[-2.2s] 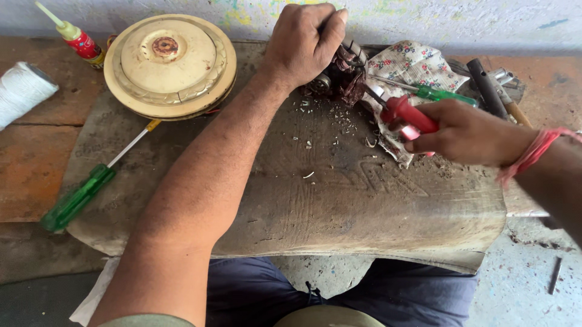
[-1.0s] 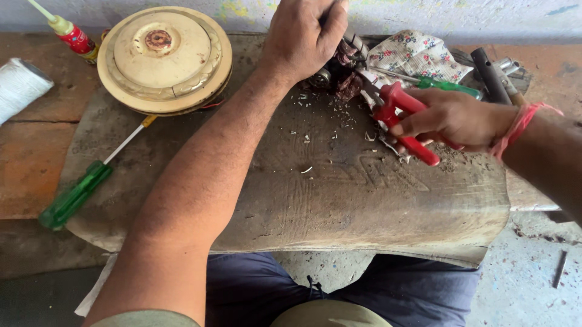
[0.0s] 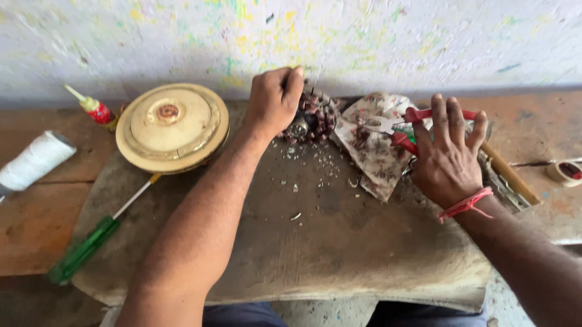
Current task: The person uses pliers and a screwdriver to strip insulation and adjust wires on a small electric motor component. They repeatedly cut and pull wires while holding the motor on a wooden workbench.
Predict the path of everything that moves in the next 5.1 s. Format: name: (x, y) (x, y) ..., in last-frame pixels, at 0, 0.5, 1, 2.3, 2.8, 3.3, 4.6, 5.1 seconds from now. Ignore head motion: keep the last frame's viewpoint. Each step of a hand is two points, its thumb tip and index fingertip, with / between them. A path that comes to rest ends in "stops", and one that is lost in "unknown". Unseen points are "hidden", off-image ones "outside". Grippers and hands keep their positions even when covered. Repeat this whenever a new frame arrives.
red-handled pliers: (414, 128) (424, 76) (370, 106) (366, 108) (365, 109) (366, 111) (377, 104) (380, 104)
left hand: (300, 67)/(293, 88) (298, 71)/(292, 96) (296, 70)/(290, 96) (294, 70)/(287, 97) (294, 68)/(287, 96) (295, 69)/(288, 94) (318, 95)/(297, 91) (320, 93)/(301, 91)
right hand: (421, 147)/(415, 111) (402, 95)/(411, 87) (367, 121)/(375, 118) (362, 123)/(373, 118) (362, 125)/(372, 119) (362, 125)/(371, 116) (366, 116)/(374, 111) (371, 115)/(378, 114)

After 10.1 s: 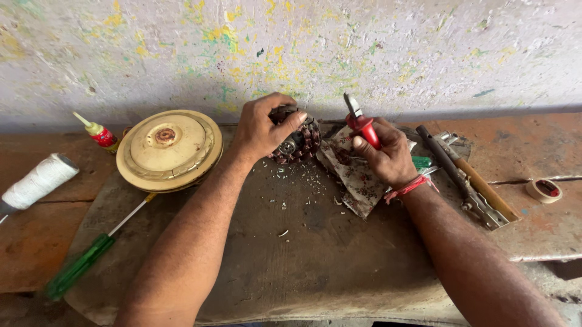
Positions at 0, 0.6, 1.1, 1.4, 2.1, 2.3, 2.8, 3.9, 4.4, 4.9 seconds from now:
copper-wound motor stator: (294, 136) (298, 140) (299, 140) (302, 143) (305, 144) (308, 144) (308, 144) (299, 142) stops
red-handled pliers: (365, 128) (366, 159) (365, 164) (365, 165) (369, 160) (360, 161) (359, 167) (359, 170) (366, 161) (358, 169)
left hand: (304, 116)/(294, 109) (308, 118)/(294, 115) (309, 122)/(297, 115) (313, 125)/(301, 116) (322, 131)/(308, 123) (324, 132)/(309, 122) (321, 131)/(306, 123) (311, 129)/(296, 124) (315, 132)/(295, 127) (310, 129)/(295, 126)
right hand: (353, 141)/(352, 128) (364, 178)/(371, 178) (357, 176)/(365, 172) (363, 183)/(362, 175) (373, 181)/(366, 170) (369, 181)/(367, 170) (362, 188)/(363, 175) (363, 197)/(363, 184) (357, 173)/(360, 169) (357, 190)/(357, 171)

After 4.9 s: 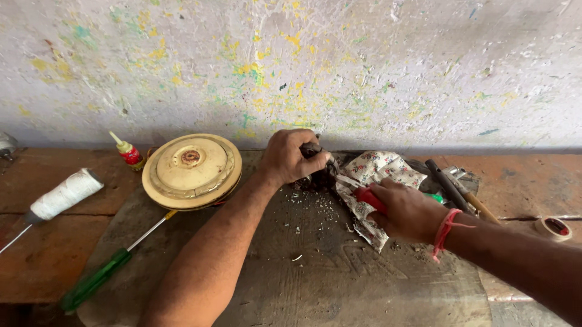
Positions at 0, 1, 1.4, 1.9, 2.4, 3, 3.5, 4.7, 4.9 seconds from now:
right hand: (369, 217)/(368, 199) (368, 201)/(368, 198) (366, 226)/(376, 221) (369, 217)/(365, 197) (366, 215)/(363, 212) (363, 208)/(366, 197) (361, 219)/(363, 203) (370, 206)/(367, 193) (374, 217)/(376, 208)

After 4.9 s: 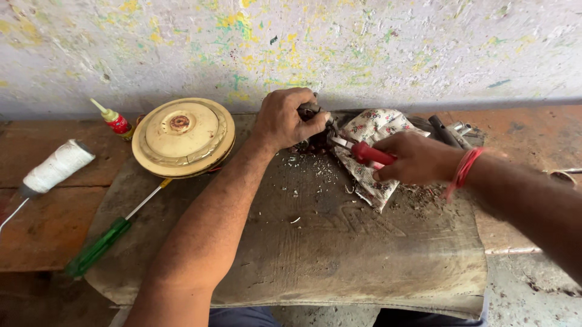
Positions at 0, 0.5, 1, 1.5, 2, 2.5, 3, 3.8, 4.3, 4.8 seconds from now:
red-handled pliers: (371, 154) (372, 151) (372, 159) (375, 159) (366, 156) (373, 133) (399, 115) (382, 125) (380, 127) (378, 129)
left hand: (327, 117)/(311, 111) (329, 118)/(310, 114) (330, 119)/(311, 113) (331, 118)/(314, 112) (331, 117)/(314, 110) (322, 108)/(309, 106) (314, 109)/(313, 105) (331, 111)/(320, 110) (333, 117)/(316, 116) (332, 117)/(315, 116)
right hand: (376, 177)/(379, 168) (382, 175)/(376, 167) (376, 162)/(367, 158) (372, 172)/(363, 173) (379, 168)/(375, 150) (384, 146)/(372, 126) (383, 131)/(395, 119) (373, 142)/(384, 121) (372, 146)/(382, 122) (372, 147)/(379, 127)

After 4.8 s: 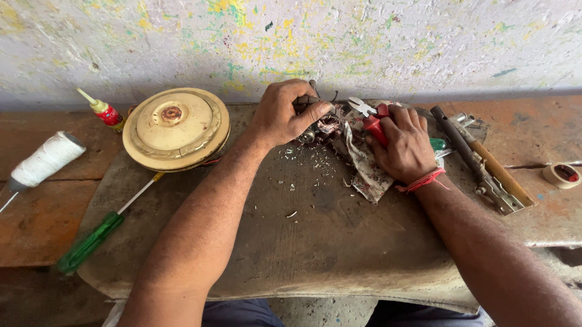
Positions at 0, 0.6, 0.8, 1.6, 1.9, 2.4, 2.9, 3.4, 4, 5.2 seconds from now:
red-handled pliers: (377, 122) (394, 108) (395, 117) (403, 121) stops
small green-handled screwdriver: (436, 144) (436, 144) (436, 144) (475, 170) (489, 180) (436, 145) (430, 147) (433, 118) (411, 97) (440, 177)
floral cloth rag: (366, 154) (366, 154) (366, 154) (362, 151) (346, 156) stops
right hand: (371, 141)/(379, 119) (388, 128)/(399, 117) (395, 130)/(407, 114) (403, 149)/(395, 139) (402, 151)/(390, 135) (371, 132)/(364, 125) (368, 131)/(364, 132) (364, 116)/(363, 126) (330, 149)/(344, 131) (365, 158)/(374, 157)

